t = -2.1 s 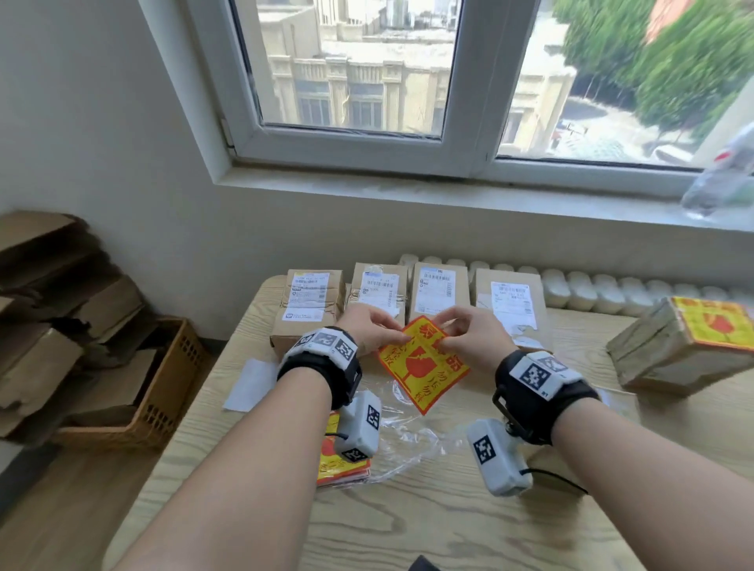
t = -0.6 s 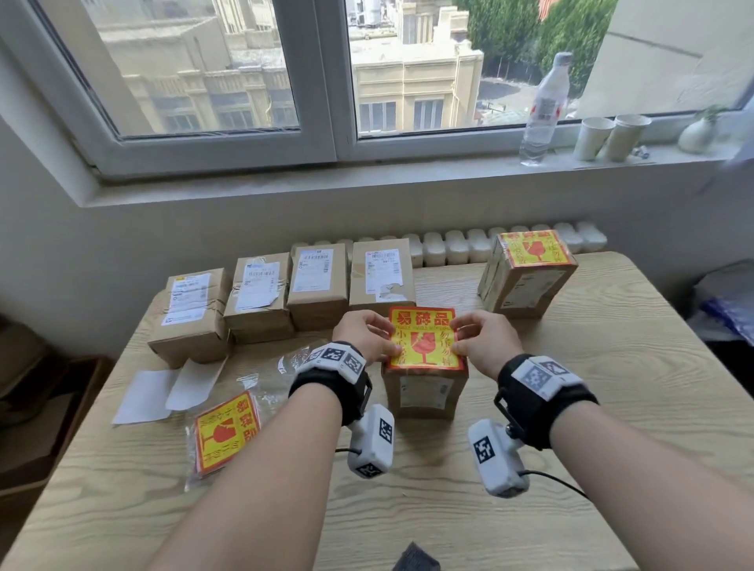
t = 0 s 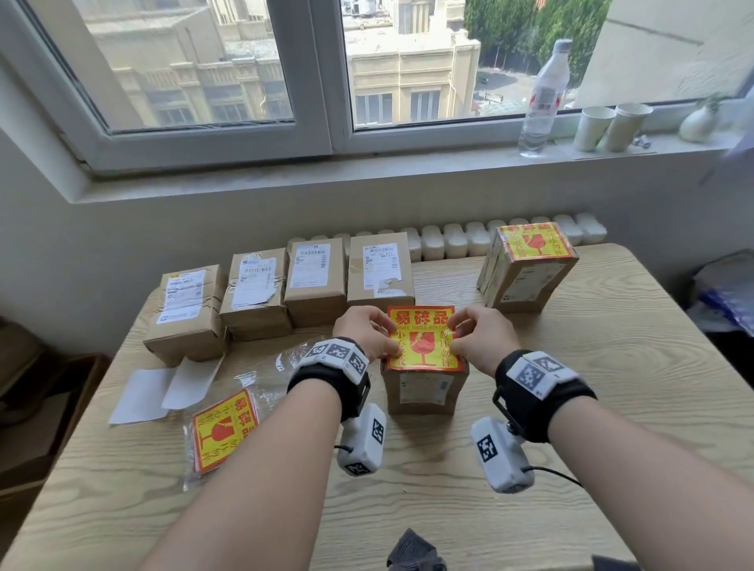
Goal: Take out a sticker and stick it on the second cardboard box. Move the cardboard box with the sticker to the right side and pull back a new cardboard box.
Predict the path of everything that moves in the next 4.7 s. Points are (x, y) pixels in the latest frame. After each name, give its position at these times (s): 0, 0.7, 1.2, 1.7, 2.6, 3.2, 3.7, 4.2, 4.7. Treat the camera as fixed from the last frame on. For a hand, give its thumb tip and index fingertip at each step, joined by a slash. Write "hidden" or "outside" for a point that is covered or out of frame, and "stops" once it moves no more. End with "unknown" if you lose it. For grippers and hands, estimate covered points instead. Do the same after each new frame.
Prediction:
yellow and red fragile sticker: (422, 338) (421, 340) (422, 339) (422, 342) (460, 261) (461, 260) (470, 249) stops
small cardboard box: (424, 374) (424, 374) (424, 374) (424, 371) (459, 290) (459, 289) (463, 277) stops
left hand: (402, 352)/(397, 332) (414, 360)/(388, 339) (413, 341)/(393, 321) (413, 356)/(403, 312) (435, 276)/(422, 257) (435, 282)/(429, 288) (442, 273)/(432, 279) (363, 268)/(371, 268) (363, 258)/(359, 251)
right hand: (452, 346)/(447, 327) (431, 359)/(449, 331) (442, 334)/(452, 318) (430, 347)/(435, 307) (489, 275)/(494, 249) (511, 253)/(507, 236) (513, 264)/(505, 247) (436, 241)/(426, 238) (393, 266)/(398, 252)

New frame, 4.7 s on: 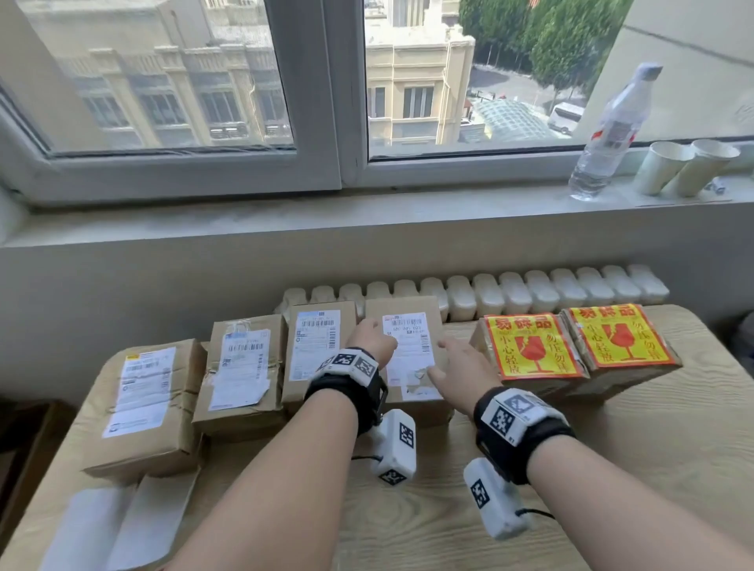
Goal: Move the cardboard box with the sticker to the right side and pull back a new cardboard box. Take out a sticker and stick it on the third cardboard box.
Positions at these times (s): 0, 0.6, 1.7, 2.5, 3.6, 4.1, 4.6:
large taped cardboard box: (406, 352) (412, 356) (442, 467) (462, 459) stops
clear plastic bag of stickers: (194, 566) (194, 566) (194, 566) (194, 566) outside outside outside
left hand: (387, 340)/(378, 323) (390, 345)/(375, 322) (398, 455)/(396, 483) (339, 487)/(345, 500) outside outside outside
right hand: (431, 364)/(434, 337) (432, 371)/(447, 345) (498, 430)/(503, 455) (461, 445)/(449, 436) (286, 567)/(275, 564) (275, 567)/(285, 564) (269, 559)/(276, 567)

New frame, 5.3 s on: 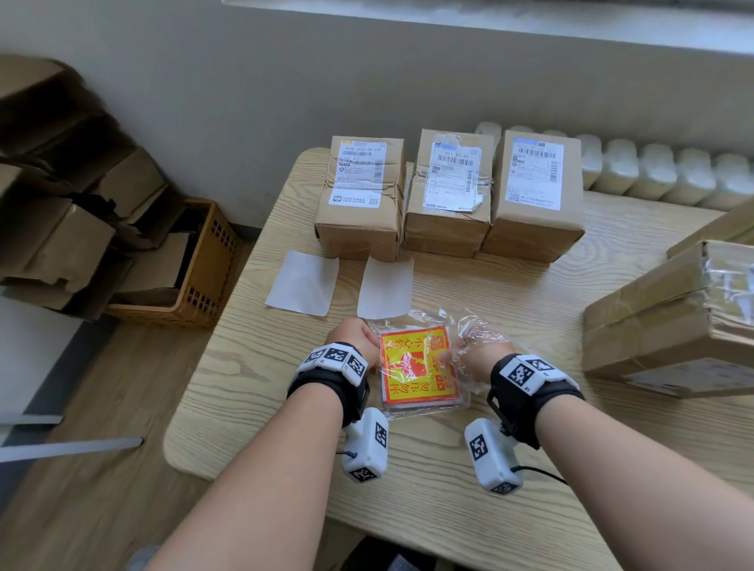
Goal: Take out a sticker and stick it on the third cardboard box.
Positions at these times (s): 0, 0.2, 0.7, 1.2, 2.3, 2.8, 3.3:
yellow and red fragile sticker: (417, 365) (425, 355) (472, 343) (584, 330) (660, 348) (655, 350) (673, 352)
white sticker backing paper: hidden hidden hidden hidden hidden (717, 302) (733, 381)
clear plastic bag of stickers: (422, 367) (423, 366) (435, 363) (442, 362) stops
left hand: (380, 358)/(381, 347) (379, 361)/(380, 348) (368, 341)/(370, 353) (495, 269)/(505, 279) (614, 271)/(635, 286) (633, 271)/(655, 259) (687, 309)/(689, 257)
right hand: (448, 355)/(451, 353) (451, 350)/(459, 355) (503, 348)/(502, 341) (595, 285)/(592, 282) (640, 279)/(662, 271) (660, 275)/(688, 283) (664, 281)/(685, 283)

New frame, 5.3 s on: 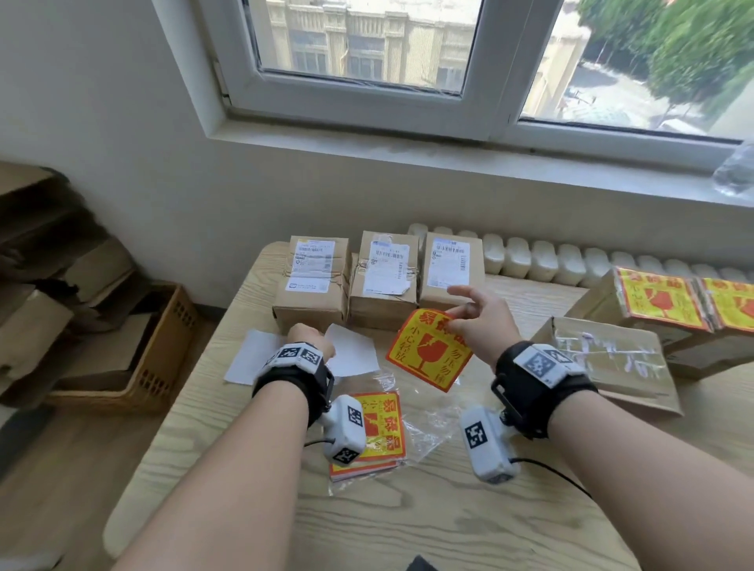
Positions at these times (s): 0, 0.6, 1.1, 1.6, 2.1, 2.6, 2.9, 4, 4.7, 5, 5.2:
large taped cardboard box: (603, 365) (603, 365) (603, 365) (603, 365) (603, 365) (603, 365) (603, 365) (603, 365) (606, 401) (609, 357) (611, 324)
yellow and red fragile sticker: (431, 350) (487, 334) (596, 313) (632, 322) (626, 348) (616, 353) (615, 352) (605, 358) (598, 356) (601, 310) (605, 278)
left hand: (326, 351)/(324, 343) (464, 307)/(459, 305) (572, 302)/(538, 272) (600, 305)/(582, 305) (588, 346)/(575, 332) (593, 356)/(587, 342) (591, 357)/(586, 342) (606, 352)/(603, 315) (574, 365)/(544, 353) (578, 322)/(543, 312) (589, 292)/(535, 272)
right hand: (445, 321)/(447, 289) (511, 306)/(515, 263) (639, 300)/(647, 254) (668, 331)/(702, 273) (668, 359)/(692, 356) (648, 364)/(652, 356) (643, 367)/(651, 360) (623, 351)/(619, 319) (636, 367)/(642, 377) (645, 327)/(643, 327) (649, 291)/(649, 292)

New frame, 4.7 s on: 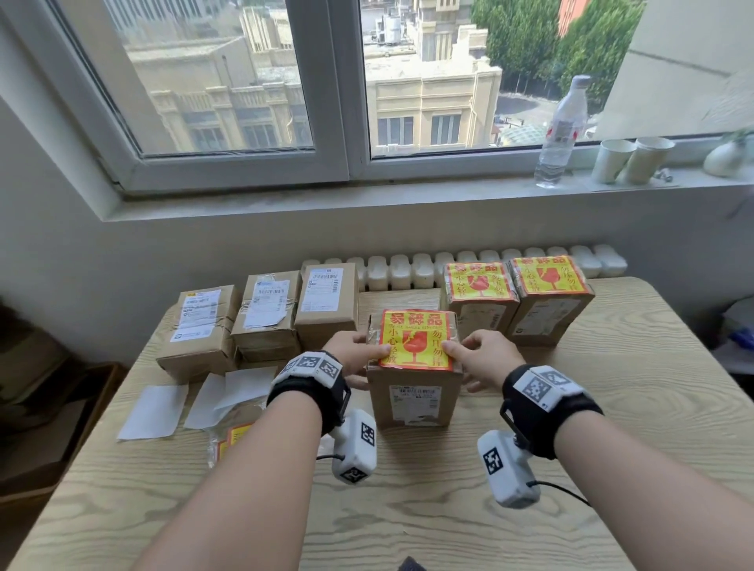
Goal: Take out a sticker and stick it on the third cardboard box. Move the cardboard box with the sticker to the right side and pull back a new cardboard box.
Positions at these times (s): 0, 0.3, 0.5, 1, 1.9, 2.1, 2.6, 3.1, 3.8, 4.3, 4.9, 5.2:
large taped cardboard box: (413, 374) (402, 336) (400, 311) (398, 293) (406, 308) (406, 306) (405, 298) stops
yellow and red fragile sticker: (415, 339) (400, 301) (397, 274) (396, 260) (405, 275) stops
cardboard box with white shipping label: (326, 303) (326, 303) (326, 303) (326, 303) (326, 303) (326, 303) (326, 303) (326, 303) (325, 299) (312, 312) (299, 310) (310, 328)
left hand: (391, 351)/(379, 347) (378, 313)/(364, 312) (379, 287)/(354, 280) (378, 274)/(355, 263) (389, 289)/(371, 279) (384, 282)/(362, 271) (333, 318)/(330, 313) (292, 314)/(290, 306) (305, 308)/(316, 298) (294, 308)/(279, 297) (255, 280)/(279, 300) (233, 268)/(265, 290)
right hand: (439, 342)/(457, 350) (426, 306)/(442, 307) (423, 277)/(438, 278) (419, 266)/(432, 265) (429, 281)/(441, 283) (435, 277)/(446, 271) (398, 289)/(394, 288) (330, 307)/(332, 301) (329, 311)/(338, 295) (319, 313)/(324, 294) (309, 303)/(319, 282) (323, 276)/(335, 305)

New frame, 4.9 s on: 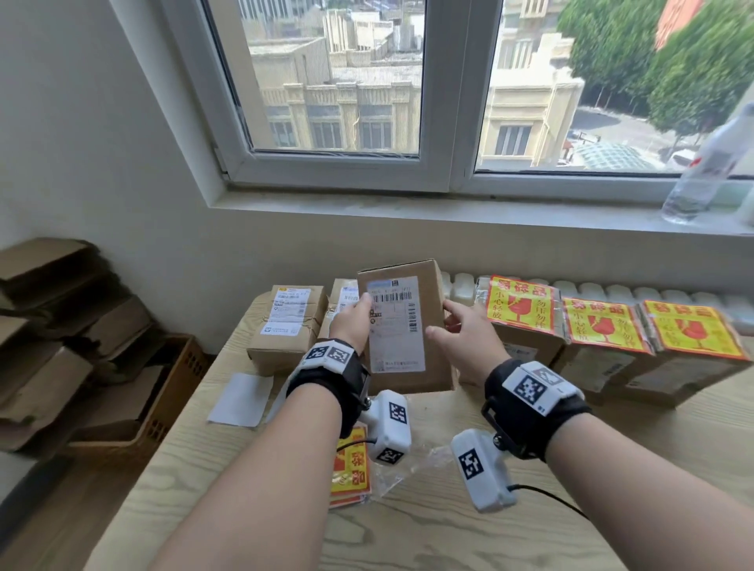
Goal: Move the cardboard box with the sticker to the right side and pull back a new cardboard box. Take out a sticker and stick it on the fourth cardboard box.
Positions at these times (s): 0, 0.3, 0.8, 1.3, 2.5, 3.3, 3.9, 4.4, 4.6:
cardboard box with white shipping label: (404, 326) (422, 350) (519, 394) (545, 439) (562, 446) stops
left hand: (370, 291)/(385, 313) (367, 281)/(381, 304) (485, 364)/(490, 369) (526, 419)/(525, 422) (348, 409)/(358, 404) (328, 458)/(329, 440) (325, 453)/(325, 441) (324, 469)/(321, 452) (323, 474)/(318, 457)
right hand: (427, 324)/(434, 302) (463, 303)/(459, 333) (620, 344)/(586, 386) (616, 425)/(609, 446) (442, 380)/(434, 367) (383, 462)/(377, 459) (366, 442)/(375, 448) (365, 440)/(379, 439) (379, 449)/(391, 444)

